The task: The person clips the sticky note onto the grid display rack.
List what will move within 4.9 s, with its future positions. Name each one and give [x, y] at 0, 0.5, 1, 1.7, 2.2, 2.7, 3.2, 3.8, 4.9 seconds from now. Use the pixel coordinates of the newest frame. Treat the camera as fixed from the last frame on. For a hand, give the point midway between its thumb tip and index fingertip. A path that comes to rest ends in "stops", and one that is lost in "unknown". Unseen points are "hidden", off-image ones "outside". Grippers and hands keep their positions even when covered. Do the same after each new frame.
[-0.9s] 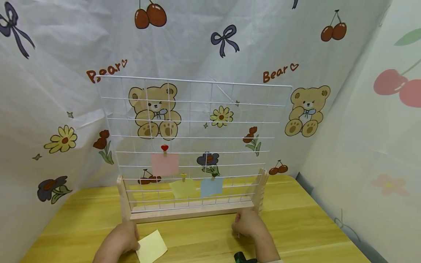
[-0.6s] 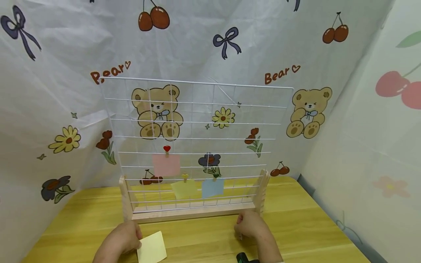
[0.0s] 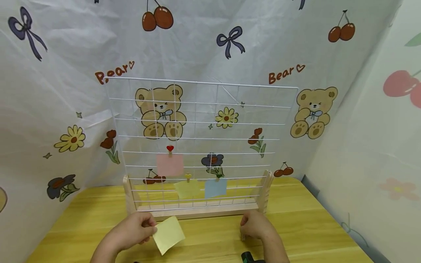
pale yellow sticky note: [168, 235] [174, 206] [182, 183] [203, 173] [207, 167] stops
small wooden clip with white decoration: [242, 235] [240, 231] [240, 230] [241, 228] [241, 228] [239, 219] [236, 211] [226, 198] [207, 152]
left hand: [158, 232] [163, 210] [172, 191] [193, 183] [199, 178] [196, 177] [189, 181] stops
right hand: [245, 231] [243, 229] [242, 227] [243, 226] [244, 225] [242, 217] [241, 208] [232, 196] [210, 151]

